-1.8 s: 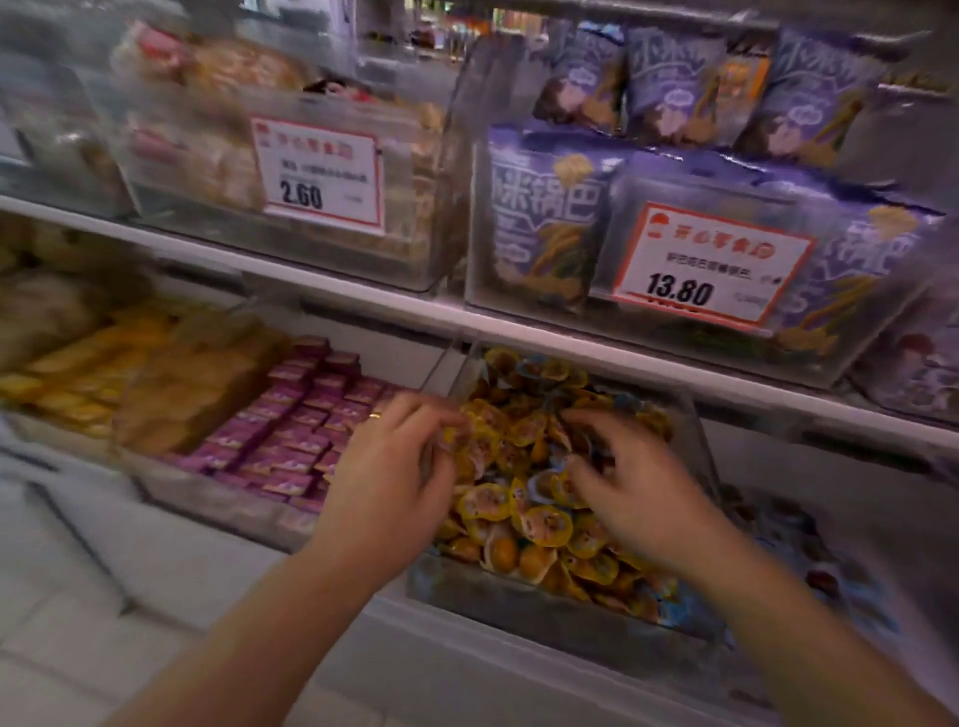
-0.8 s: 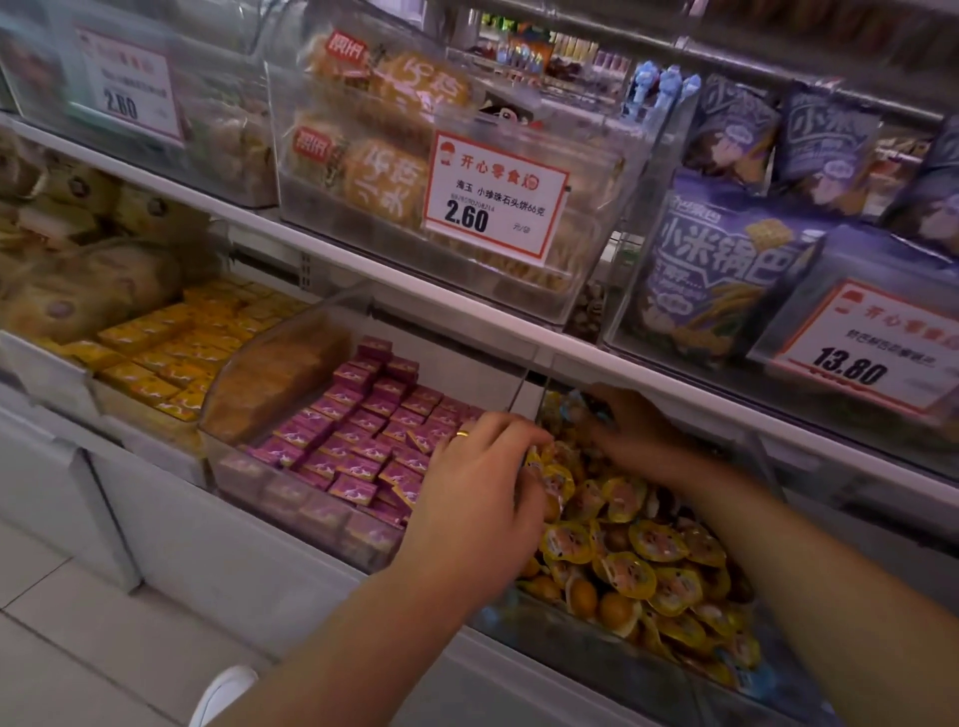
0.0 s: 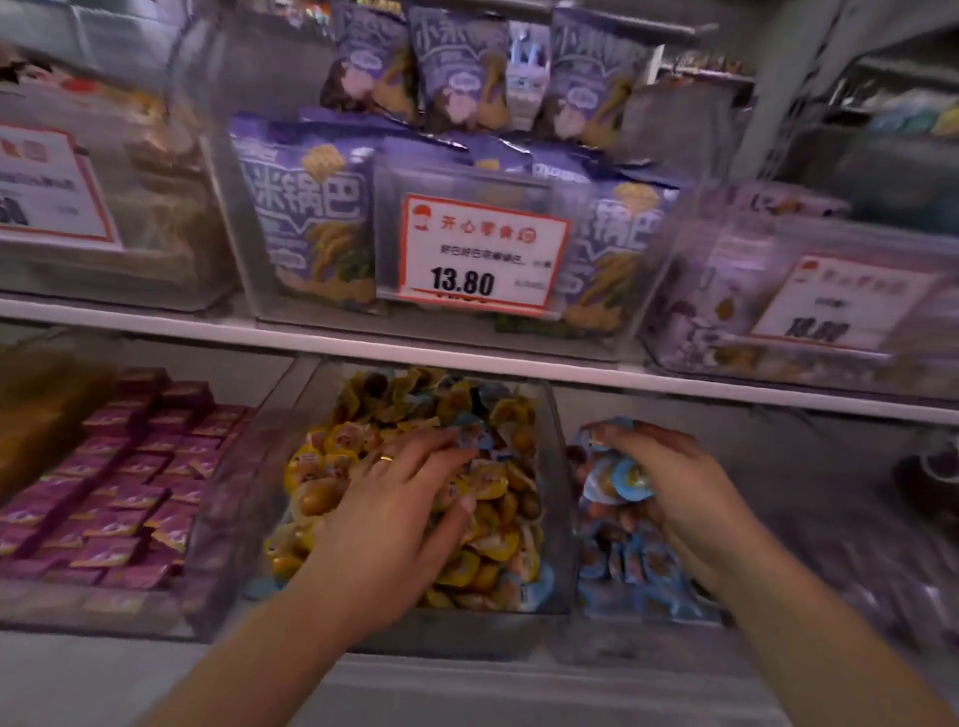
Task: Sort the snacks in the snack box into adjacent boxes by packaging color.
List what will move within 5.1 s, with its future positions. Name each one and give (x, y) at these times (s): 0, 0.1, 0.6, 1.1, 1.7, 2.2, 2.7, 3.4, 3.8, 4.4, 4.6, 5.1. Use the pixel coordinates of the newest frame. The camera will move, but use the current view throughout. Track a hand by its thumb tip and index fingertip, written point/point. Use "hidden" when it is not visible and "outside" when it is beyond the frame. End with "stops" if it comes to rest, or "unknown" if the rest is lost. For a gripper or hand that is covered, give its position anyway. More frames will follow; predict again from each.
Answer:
bunch of blue-wrapped egg snacks: (616, 472) (637, 489) hidden hidden hidden hidden hidden hidden hidden hidden hidden hidden
bunch of blue-wrapped egg snacks: hidden hidden hidden (448, 451) (432, 470) (498, 462) (556, 488) hidden hidden hidden hidden hidden
blue-wrapped egg snack: hidden hidden hidden hidden (384, 486) (410, 475) hidden hidden hidden hidden hidden hidden
bunch of blue-wrapped egg snacks: hidden hidden hidden hidden hidden hidden hidden hidden (429, 459) (426, 450) (422, 459) (477, 474)
left hand: (469, 496)/(476, 451) (493, 495)/(496, 452) (457, 518)/(463, 511) (401, 496)/(400, 461) (399, 498)/(390, 486) (427, 497)/(426, 454) (515, 495)/(523, 431) (429, 527)/(444, 480) (365, 496)/(401, 479) (371, 503)/(394, 454) (364, 489)/(385, 439) (505, 473)/(504, 393)
right hand: (599, 433)/(585, 449) (630, 455)/(614, 463) (540, 438)/(521, 413) (420, 469)/(423, 421) (398, 497)/(409, 455) (482, 442)/(468, 437) (532, 455)/(519, 462) (692, 446)/(675, 436) (428, 528)/(413, 480) (383, 549)/(389, 484) (385, 544)/(387, 488) (485, 451)/(443, 446)

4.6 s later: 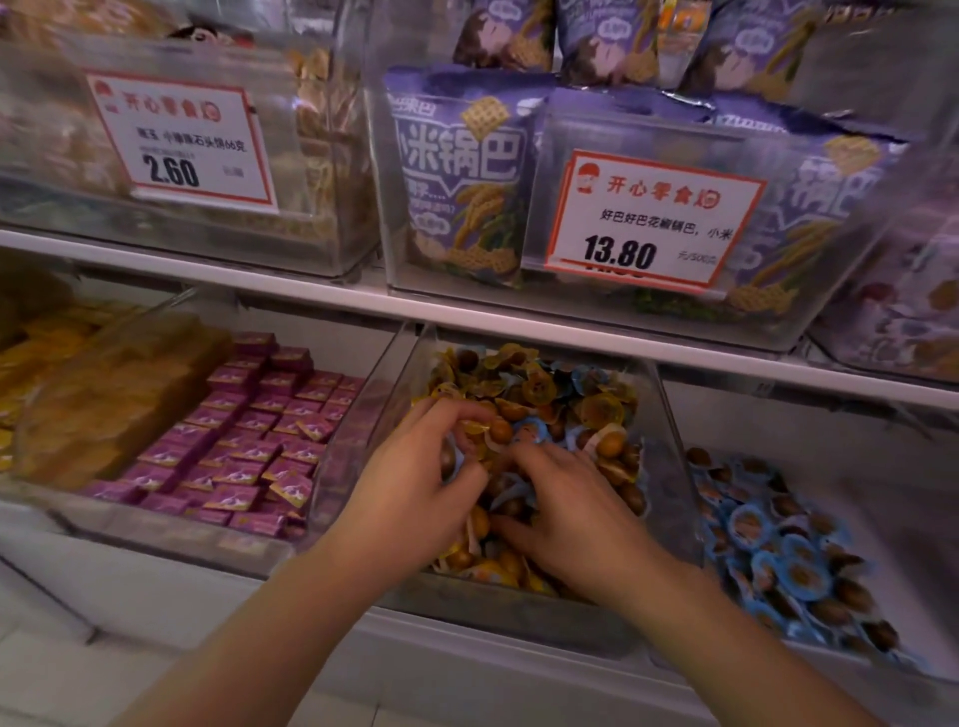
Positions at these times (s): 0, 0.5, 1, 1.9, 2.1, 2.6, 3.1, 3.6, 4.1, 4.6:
bunch of blue-wrapped egg snacks: (524, 441) (603, 462) (791, 498) hidden hidden hidden hidden hidden hidden hidden
bunch of blue-wrapped egg snacks: hidden hidden hidden (527, 437) (538, 440) (556, 453) (578, 430) (619, 438) (621, 411) (650, 449)
left hand: (474, 465)/(496, 417) (638, 465)/(638, 379) (697, 506)/(688, 432) (487, 500)/(497, 483) (484, 496)/(497, 465) (529, 468)/(542, 417) (519, 474)/(524, 444) (530, 439)/(558, 428) (575, 435)/(571, 427) (640, 476)/(638, 398)
right hand: (485, 521)/(488, 466) (613, 439)/(566, 430) (796, 477)/(777, 471) (535, 464)/(536, 415) (528, 475)/(536, 418) (526, 490)/(525, 439) (550, 450)/(551, 431) (601, 451)/(594, 413) (617, 407)/(600, 391) (612, 435)/(586, 413)

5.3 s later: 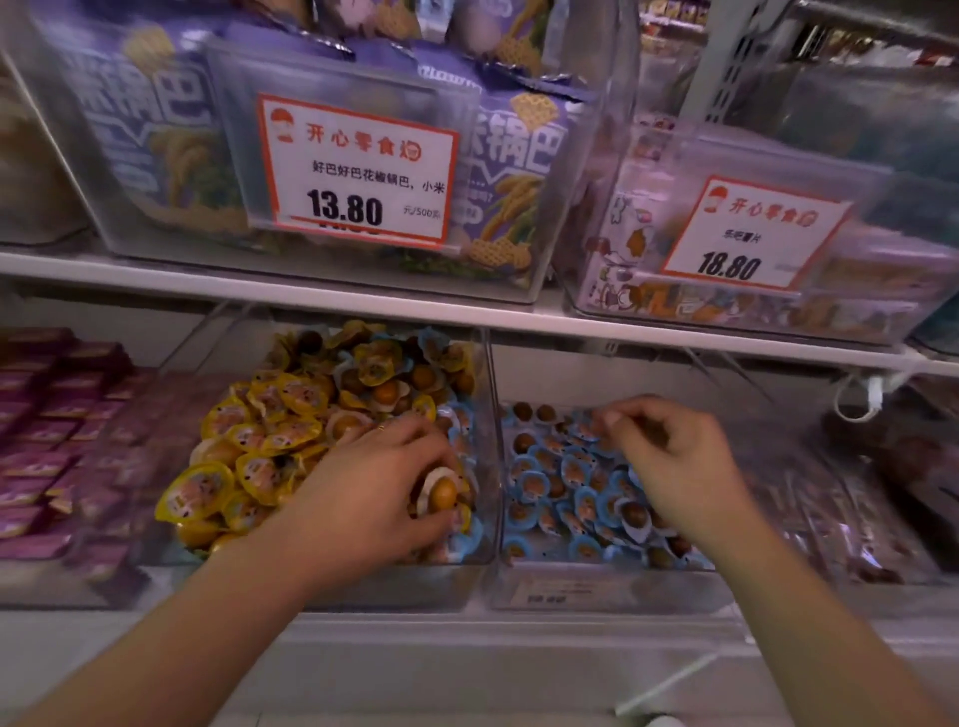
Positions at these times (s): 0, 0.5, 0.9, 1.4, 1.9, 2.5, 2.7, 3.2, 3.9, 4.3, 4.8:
bunch of blue-wrapped egg snacks: hidden hidden hidden hidden hidden hidden (455, 535) (440, 536) (317, 444) (288, 431) (309, 389)
left hand: (460, 521)/(455, 476) (392, 466)/(402, 397) (416, 518)/(441, 461) (453, 519)/(461, 484) (450, 502)/(467, 473) (502, 613)/(467, 502) (506, 611)/(471, 525) (491, 583)/(462, 535) (329, 415)/(318, 421) (275, 389)/(289, 392) (315, 379)/(299, 379)
right hand: (607, 415)/(597, 424) (461, 492)/(446, 474) (525, 420)/(486, 414) (534, 441)/(501, 442) (529, 442)/(499, 443) (520, 440)/(491, 441) (519, 444)/(491, 441) (511, 438)/(485, 437) (428, 397)/(394, 391) (370, 474)/(388, 401) (374, 412)/(348, 405)

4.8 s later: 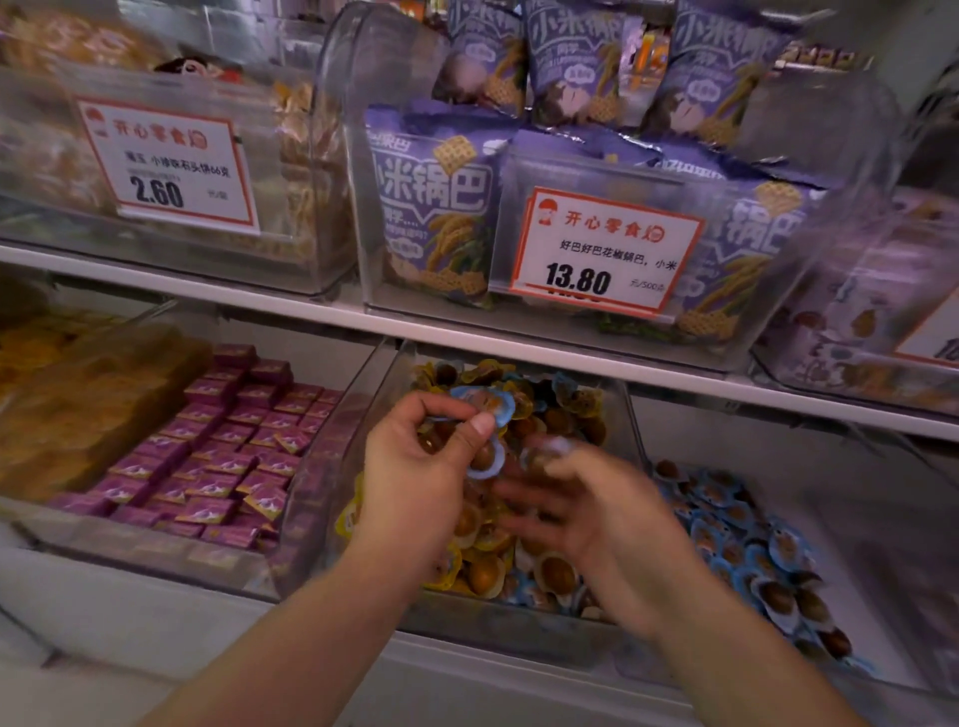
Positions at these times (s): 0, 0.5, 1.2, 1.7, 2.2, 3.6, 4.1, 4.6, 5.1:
bunch of blue-wrapped egg snacks: (481, 429) (712, 489) hidden hidden hidden hidden hidden hidden hidden
bunch of blue-wrapped egg snacks: hidden hidden hidden hidden hidden (581, 493) (499, 450) (630, 521) hidden
left hand: (485, 419)/(476, 419) (720, 546)/(683, 416) (518, 470)/(532, 462) (458, 545)/(470, 500) (516, 526)/(497, 466) (590, 513)/(583, 468) (496, 422)/(515, 436) (671, 549)/(660, 440) (571, 502)/(584, 459)
right hand: (537, 457)/(509, 446) (673, 481)/(648, 470) (786, 459)/(770, 443) (464, 562)/(456, 478) (592, 454)/(556, 419) (630, 490)/(635, 435) (639, 484)/(637, 442) (627, 469)/(592, 461) (738, 436)/(695, 438)

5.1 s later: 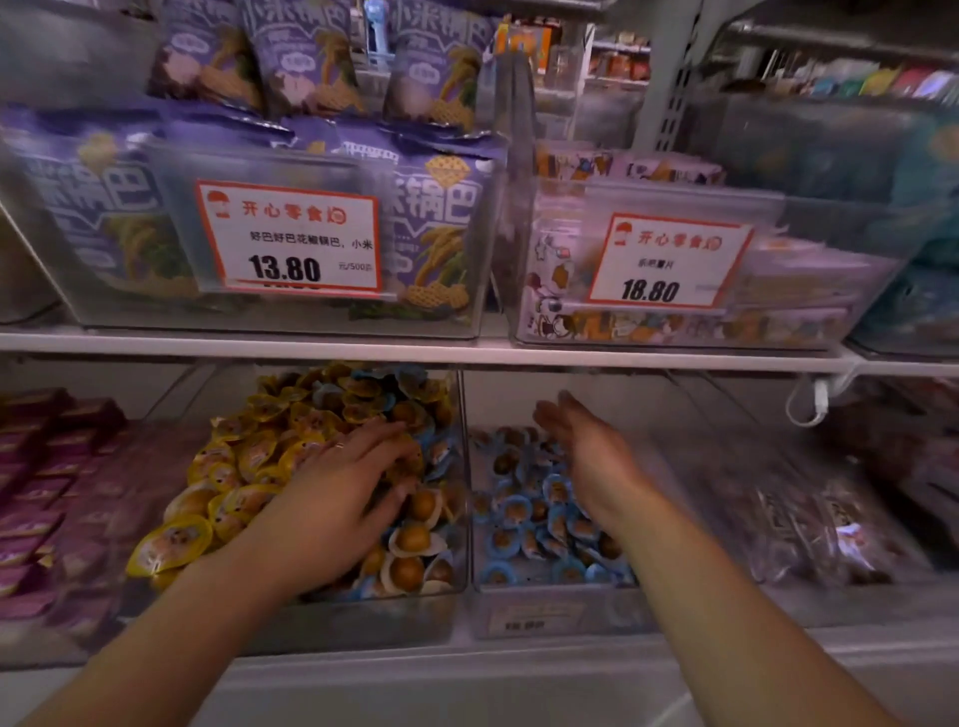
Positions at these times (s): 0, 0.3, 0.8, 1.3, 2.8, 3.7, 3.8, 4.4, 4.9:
bunch of blue-wrapped egg snacks: hidden hidden hidden (441, 448) (295, 451) (257, 452) (262, 444) (259, 435) (431, 475)
blue-wrapped egg snack: hidden hidden hidden hidden (384, 467) (371, 486) (385, 470) (376, 465) hidden
left hand: (405, 487)/(419, 442) (408, 490)/(414, 473) (450, 457)/(447, 424) (448, 476)/(430, 396) (317, 472)/(316, 410) (264, 467)/(285, 407) (272, 455)/(285, 403) (296, 432)/(297, 383) (429, 474)/(461, 397)
right hand: (560, 394)/(532, 402) (482, 438)/(474, 420) (462, 448)/(462, 413) (461, 449)/(460, 415) (373, 459)/(363, 437) (321, 501)/(336, 437) (324, 485)/(348, 425) (354, 490)/(322, 452) (427, 478)/(379, 450)

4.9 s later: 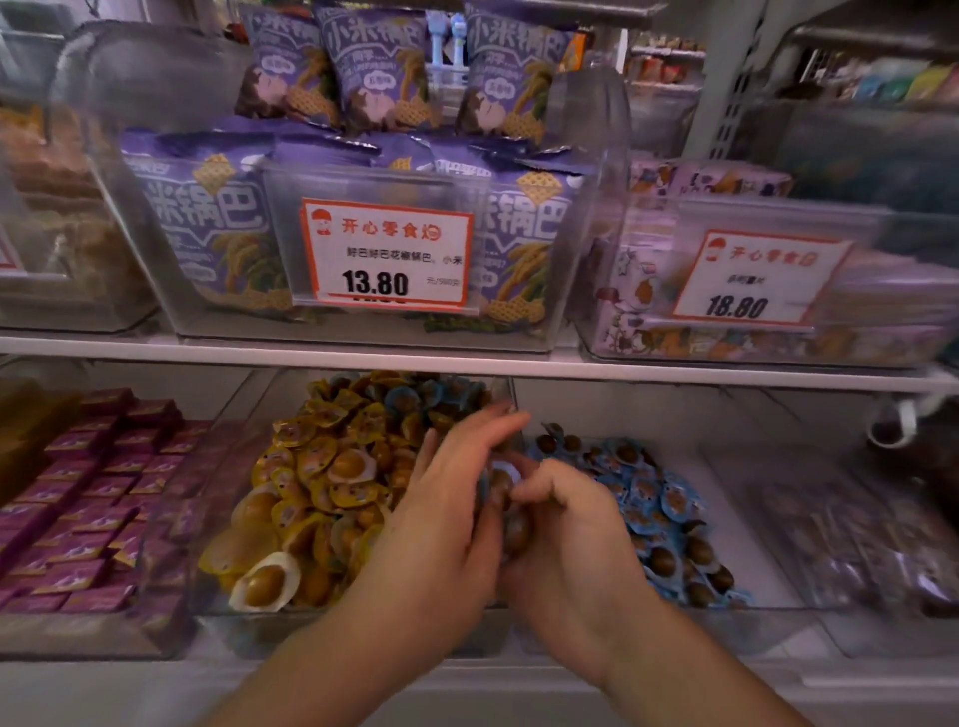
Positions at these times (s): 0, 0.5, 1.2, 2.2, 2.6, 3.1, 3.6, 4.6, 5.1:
bunch of blue-wrapped egg snacks: (502, 487) (636, 479) hidden hidden hidden hidden hidden hidden hidden
bunch of blue-wrapped egg snacks: hidden hidden hidden hidden (448, 494) (384, 428) (393, 447) hidden hidden
yellow-wrapped egg snack: hidden hidden hidden hidden hidden (384, 488) (377, 530) hidden hidden
left hand: (499, 486)/(534, 410) (566, 497)/(564, 417) (404, 524)/(417, 512) (464, 558)/(469, 492) (460, 515)/(460, 484) (400, 430)/(422, 424) (379, 435)/(404, 428) (469, 576)/(472, 528) (400, 512)/(430, 509)
right hand: (499, 491)/(448, 461) (607, 453)/(607, 449) (590, 434)/(571, 422) (495, 517)/(491, 469) (492, 517)/(487, 468) (412, 443)/(424, 420) (428, 447)/(423, 452) (635, 441)/(617, 450) (498, 522)/(470, 511)

